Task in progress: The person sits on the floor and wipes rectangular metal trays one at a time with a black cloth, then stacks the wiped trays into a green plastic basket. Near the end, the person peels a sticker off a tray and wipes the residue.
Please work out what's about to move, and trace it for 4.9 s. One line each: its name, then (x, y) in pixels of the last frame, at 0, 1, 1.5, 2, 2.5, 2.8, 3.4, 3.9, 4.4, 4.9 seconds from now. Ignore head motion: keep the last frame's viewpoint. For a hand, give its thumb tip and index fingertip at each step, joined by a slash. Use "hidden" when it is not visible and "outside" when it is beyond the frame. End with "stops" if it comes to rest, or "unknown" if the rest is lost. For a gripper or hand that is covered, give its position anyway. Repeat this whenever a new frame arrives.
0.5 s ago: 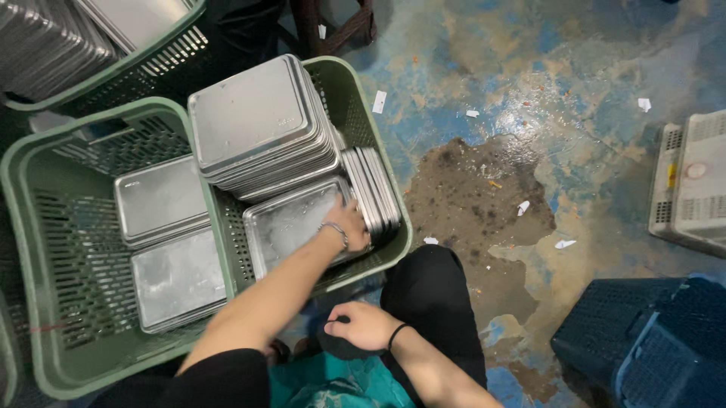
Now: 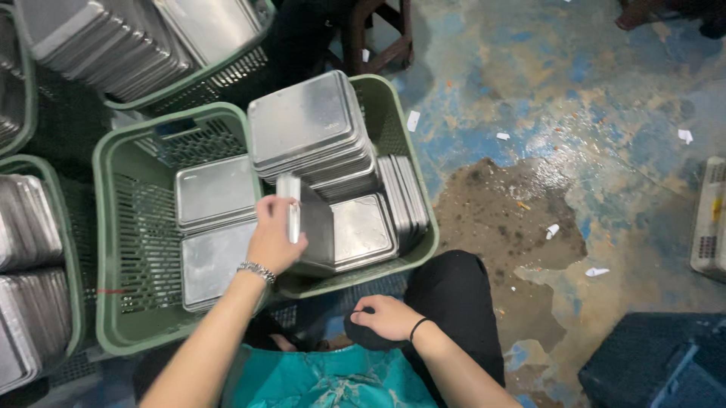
black cloth: (365, 333) (363, 335) (364, 335) (367, 336) (368, 337) (367, 338) (373, 343) (414, 387) (415, 398) (393, 402)
small stack of metal trays: (306, 224) (377, 208) (336, 222) (335, 221) (324, 214) (307, 214) (303, 195) (429, 185) (398, 366) (391, 366)
left hand: (301, 235)/(290, 205) (384, 180)/(375, 188) (378, 211)/(369, 216) (358, 263)/(362, 254) (348, 256)/(342, 249) (315, 245)/(289, 213) (293, 241)/(296, 215) (396, 204)/(379, 189) (341, 311)/(354, 307) (341, 316)/(362, 311)
right hand: (354, 318)/(359, 317) (349, 321)/(355, 319) (348, 321)/(352, 318) (350, 321)/(354, 319) (351, 320)/(356, 319) (350, 320)/(356, 320) (359, 329)/(363, 325) (437, 395)/(424, 382) (513, 367)/(525, 330) outside

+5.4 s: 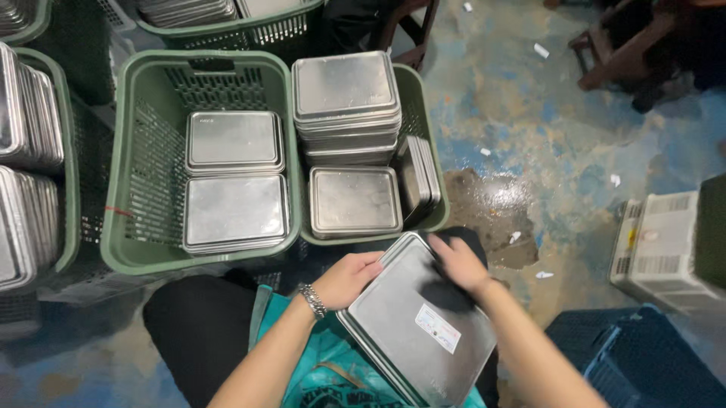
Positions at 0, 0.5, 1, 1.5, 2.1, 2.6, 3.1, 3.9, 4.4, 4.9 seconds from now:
black cloth: (449, 283) (365, 342) (373, 359) (428, 321) (395, 278) (361, 348) (461, 294) (351, 368) (337, 366) (345, 367)
small stack of metal trays: (420, 323) (392, 307) (391, 324) (410, 327) (403, 332) (391, 328) (310, 334) (309, 329) (308, 327) (315, 327)
left hand: (378, 268)/(392, 263) (328, 223)/(377, 231) (339, 244)/(365, 244) (360, 250)/(381, 251) (354, 240)/(375, 251) (378, 254)/(368, 251) (337, 237)/(355, 240) (337, 245)/(364, 247) (339, 244)/(357, 247) (346, 251)/(367, 253)
right hand: (433, 241)/(439, 255) (393, 340)/(378, 316) (383, 367)/(373, 356) (436, 324)/(428, 315) (406, 285)/(390, 274) (382, 342)/(366, 329) (485, 295)/(477, 267) (323, 340)/(318, 317) (309, 328)/(306, 318) (321, 331)/(309, 318)

